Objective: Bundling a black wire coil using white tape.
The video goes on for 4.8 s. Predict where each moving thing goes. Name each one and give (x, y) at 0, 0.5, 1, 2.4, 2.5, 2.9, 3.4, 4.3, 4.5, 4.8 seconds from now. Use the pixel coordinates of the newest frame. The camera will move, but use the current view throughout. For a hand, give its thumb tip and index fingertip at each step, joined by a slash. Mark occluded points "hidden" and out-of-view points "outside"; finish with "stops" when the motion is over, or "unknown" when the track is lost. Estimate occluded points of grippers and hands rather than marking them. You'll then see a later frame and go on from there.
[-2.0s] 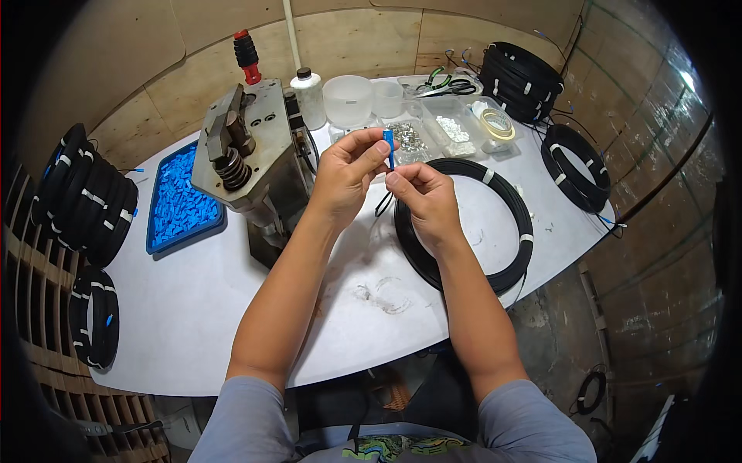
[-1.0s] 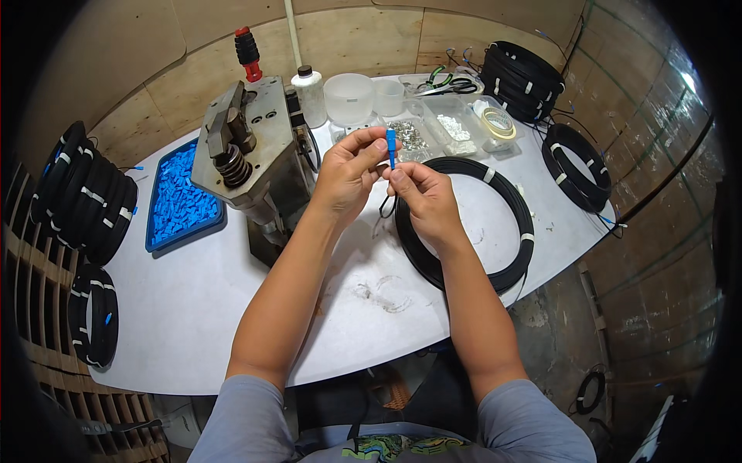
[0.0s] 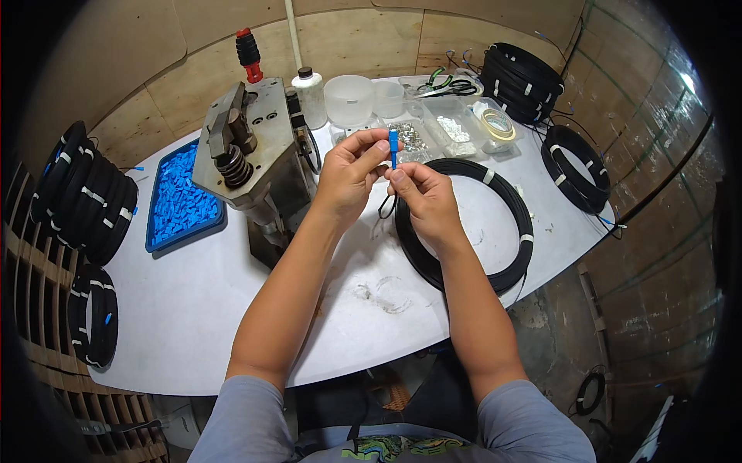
left hand: (382, 145)/(386, 134) (396, 147)/(393, 133) (394, 150)/(394, 138) (358, 163)/(356, 159) (359, 166)/(357, 159) (363, 162)/(363, 158) (372, 167)/(370, 160) (373, 139)/(378, 135) (372, 132)/(377, 131) (366, 131)/(375, 129)

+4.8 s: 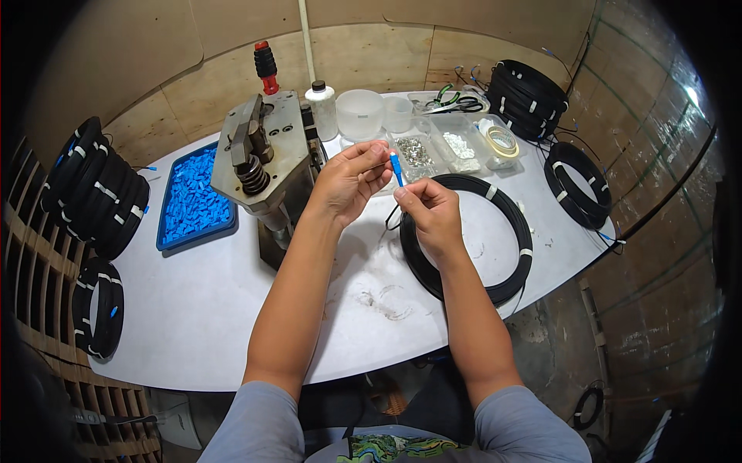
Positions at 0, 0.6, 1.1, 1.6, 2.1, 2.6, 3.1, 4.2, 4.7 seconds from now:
left hand: (375, 146)/(383, 145) (379, 147)/(385, 149) (378, 153)/(382, 153) (379, 153)/(383, 152) (398, 163)/(396, 145) stops

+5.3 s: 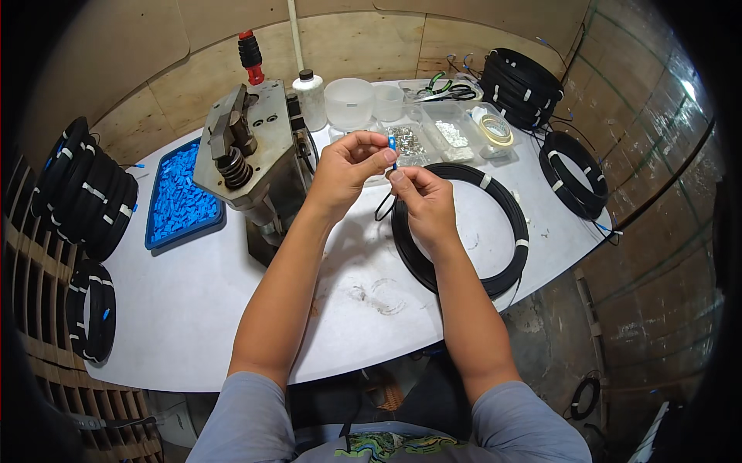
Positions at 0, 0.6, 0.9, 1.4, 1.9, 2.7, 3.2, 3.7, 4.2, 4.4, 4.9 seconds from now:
left hand: (389, 153)/(386, 141) (392, 153)/(391, 143) (389, 149)/(387, 136) (394, 152)/(395, 142) (390, 146)/(401, 144) (386, 145)/(394, 151) (389, 149)/(397, 144) (391, 148)/(393, 138) (387, 146)/(389, 137) stops

